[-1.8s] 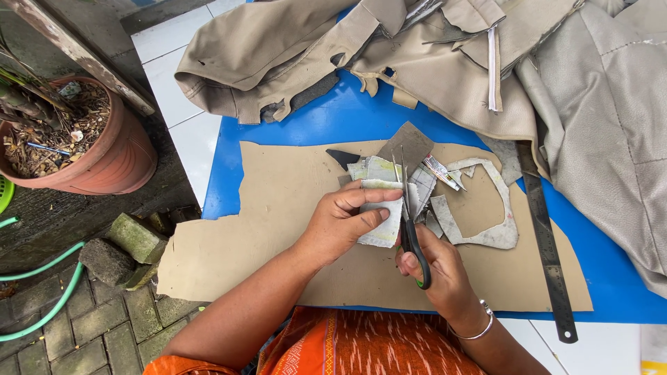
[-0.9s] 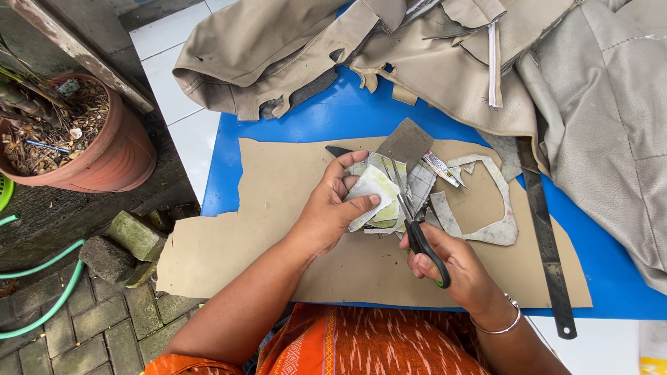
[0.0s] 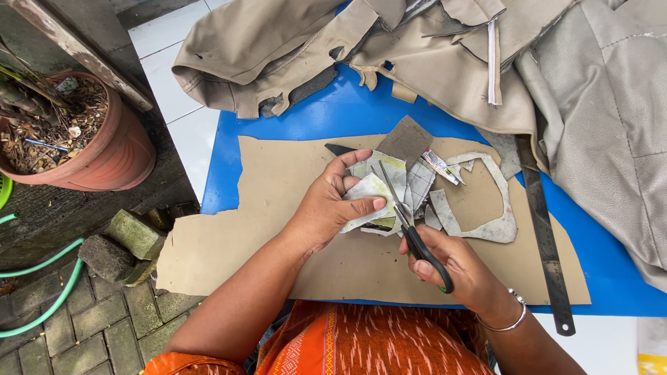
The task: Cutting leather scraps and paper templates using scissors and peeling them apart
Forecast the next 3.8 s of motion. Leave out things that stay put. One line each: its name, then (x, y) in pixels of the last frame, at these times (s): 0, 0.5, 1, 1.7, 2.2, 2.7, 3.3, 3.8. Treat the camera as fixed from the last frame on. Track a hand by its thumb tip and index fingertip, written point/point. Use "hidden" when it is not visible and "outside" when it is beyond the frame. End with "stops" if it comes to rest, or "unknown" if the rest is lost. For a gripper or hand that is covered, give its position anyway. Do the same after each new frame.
black scissors with green-lined handles: (406, 224) (405, 224) (404, 223) (400, 228) (400, 227) (399, 227) (465, 185) (472, 172)
small rectangular black leather piece with white backing: (368, 199) (365, 200) (363, 201) (361, 210) (361, 213) (361, 215) (366, 203) (371, 179)
thin white-backed black leather strip: hidden hidden hidden hidden hidden (382, 229) (467, 179) (467, 179)
left hand: (382, 204)/(371, 153) (380, 205)/(372, 156) (377, 196)/(377, 188) (377, 202)/(374, 196) (379, 206)/(378, 196) (378, 208)/(377, 199) (374, 188)/(375, 185) (362, 179)/(370, 163)
right hand: (416, 262)/(402, 254) (414, 263)/(402, 255) (408, 263)/(403, 252) (408, 266)/(397, 256) (411, 267)/(397, 257) (408, 264)/(400, 260) (447, 220)/(450, 198) (484, 200)/(513, 160)

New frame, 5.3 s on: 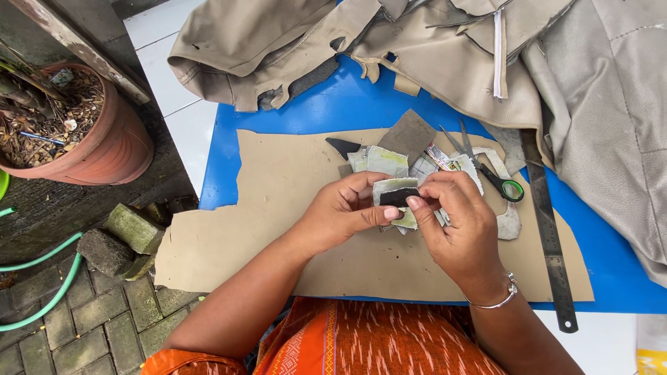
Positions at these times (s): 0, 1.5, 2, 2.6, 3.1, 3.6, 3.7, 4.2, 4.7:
small rectangular black leather piece with white backing: (396, 195) (387, 186) (384, 183) (386, 187) (390, 188) (389, 185) (388, 182) (357, 150) (359, 159)
stack of white, yellow-stained pieces and templates: (392, 167) (392, 167) (392, 167) (392, 167) (392, 167) (392, 167) (392, 167) (378, 187) (404, 163)
brown rectangular leather piece: (409, 134) (409, 134) (409, 134) (409, 134) (409, 134) (409, 134) (409, 134) (409, 134) (431, 117)
left hand: (396, 214)/(400, 180) (393, 201)/(392, 165) (409, 249)/(390, 191) (397, 223)/(386, 185) (390, 213)/(384, 186) (381, 195)/(382, 186) (377, 191)/(379, 182) (346, 161)/(346, 151) (345, 164)/(344, 156)
right hand: (413, 197)/(420, 196) (401, 182)/(402, 168) (418, 209)/(392, 178) (419, 212)/(393, 177) (411, 201)/(397, 180) (401, 193)/(403, 179) (402, 195)/(407, 179) (397, 202)/(393, 190) (384, 206)/(385, 192)

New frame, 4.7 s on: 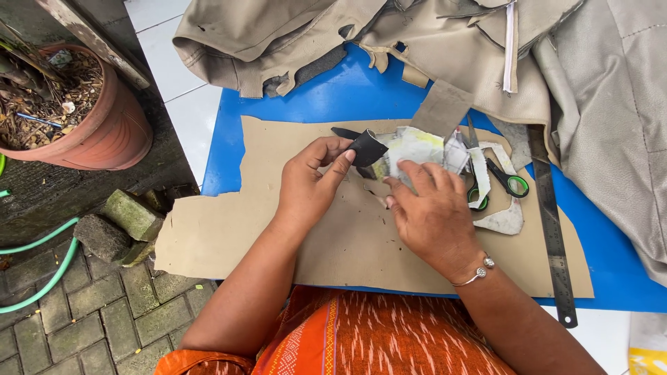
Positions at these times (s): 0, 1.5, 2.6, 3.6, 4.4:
small rectangular black leather piece with white backing: (366, 149) (375, 172) (381, 205) (387, 196) (385, 191)
stack of white, yellow-stained pieces and templates: (417, 152) (479, 137) stops
bunch of white and brown leather scraps: hidden (395, 158) (405, 129) stops
brown rectangular leather piece: (442, 108) (515, 93) stops
left hand: (351, 154)/(351, 146) (359, 165)/(368, 157) (371, 206)/(374, 182) (375, 202)/(373, 186) (401, 247)/(396, 203)
right hand: (389, 198)/(390, 184) (381, 189)/(380, 127) (415, 140)/(419, 128) (398, 199)/(396, 179) (395, 194)/(399, 182)

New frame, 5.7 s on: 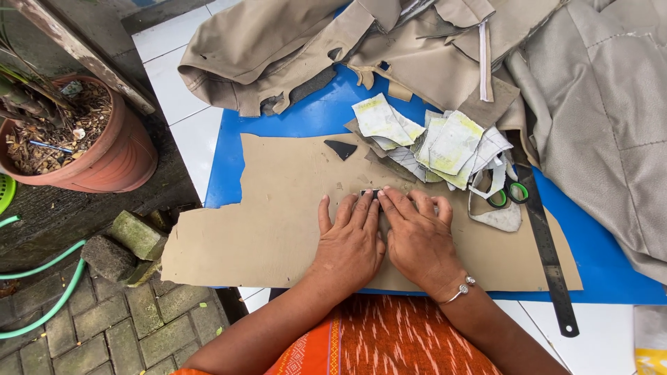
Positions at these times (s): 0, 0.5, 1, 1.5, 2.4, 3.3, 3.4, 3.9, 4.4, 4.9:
small rectangular black leather piece with white backing: (373, 197) (378, 200) (379, 199) (376, 200) (379, 199) (377, 200) (377, 203) (334, 191) (331, 186) (329, 185)
white-backed black leather piece with curved notch: (379, 119) (379, 119) (379, 119) (379, 119) (379, 119) (379, 119) (379, 119) (379, 119) (371, 116) (362, 149)
left hand: (378, 240)/(374, 202) (378, 232)/(373, 197) (380, 231)/(372, 189) (382, 230)/(372, 200) (385, 229)/(373, 207) (375, 217)/(372, 205) (373, 219)/(370, 206) (330, 206)/(324, 194) (338, 205)/(332, 188) (352, 206)/(336, 160)
right hand: (396, 228)/(382, 195) (389, 219)/(383, 193) (383, 223)/(384, 188) (390, 228)/(382, 181) (393, 230)/(396, 182) (402, 216)/(409, 170) (404, 215)/(401, 180) (366, 166)/(361, 145) (378, 135)/(382, 121) (372, 160)/(366, 162)

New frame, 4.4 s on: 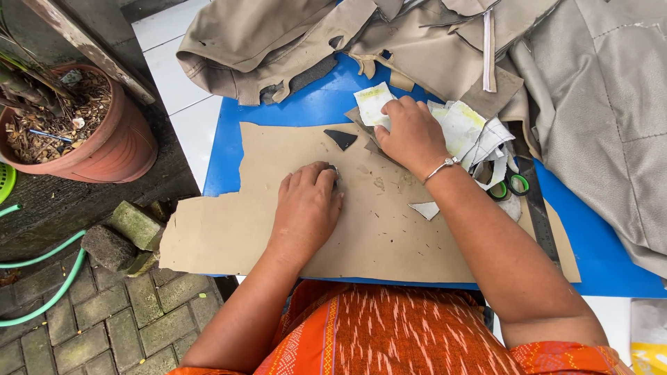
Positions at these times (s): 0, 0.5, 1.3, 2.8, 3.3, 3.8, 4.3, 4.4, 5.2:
black scissors with green-lined handles: (508, 179) (508, 179) (508, 179) (497, 194) stops
white-backed black leather piece with curved notch: (375, 105) (365, 139) (376, 208) (392, 190) (386, 205) (390, 193) (393, 204) (393, 204) (391, 197)
left hand: (340, 196)/(334, 178) (354, 196)/(338, 150) (371, 216)/(367, 203) (367, 207)/(371, 177) (377, 198)/(382, 175) (397, 213)/(379, 168) (388, 208)/(380, 181) (388, 208)/(380, 181) (370, 195)/(378, 188)
right hand: (381, 126)/(386, 111) (375, 151)/(369, 152) (416, 215)/(402, 214) (508, 193)/(507, 176) (404, 208)/(402, 213) (418, 199)/(415, 204) (412, 197)/(406, 196) (409, 197)/(406, 195) (413, 200)/(405, 181)

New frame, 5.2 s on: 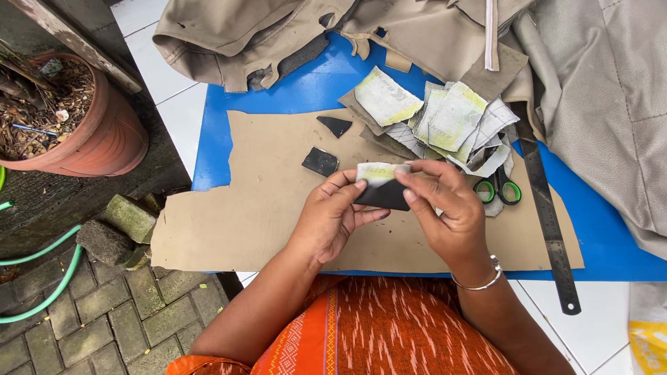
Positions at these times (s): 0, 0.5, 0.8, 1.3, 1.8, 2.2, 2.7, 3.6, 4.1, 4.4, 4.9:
black scissors with green-lined handles: (497, 179) (498, 180) (516, 183) (500, 187) (403, 221) (394, 219) (394, 217) (398, 213) (397, 207) (393, 204) (393, 203)
white-backed black leather piece with curved notch: (384, 186) (364, 192) (354, 183) (362, 158) (348, 164) (357, 176) (357, 178) (369, 183) (364, 181) stops
thin white-backed black leather strip: (494, 161) (494, 161) (505, 172) (466, 189) stops
left hand: (363, 183)/(371, 175) (349, 178)/(333, 168) (339, 175)/(304, 127) (340, 168)/(325, 160) (348, 174)/(322, 157) (361, 187)/(335, 165) (367, 187)/(336, 163) (379, 195)/(350, 164) (362, 175)/(348, 153) (370, 168)/(365, 167) (376, 167)/(366, 175)
right hand: (408, 188)/(399, 169) (491, 191)/(512, 171) (533, 206)/(521, 181) (495, 245)/(476, 202) (403, 269)/(392, 231) (393, 266)/(387, 236) (391, 262)/(388, 243) (393, 259)/(386, 236) (392, 245)/(391, 232) (388, 243)/(388, 231) (394, 244)/(385, 230)

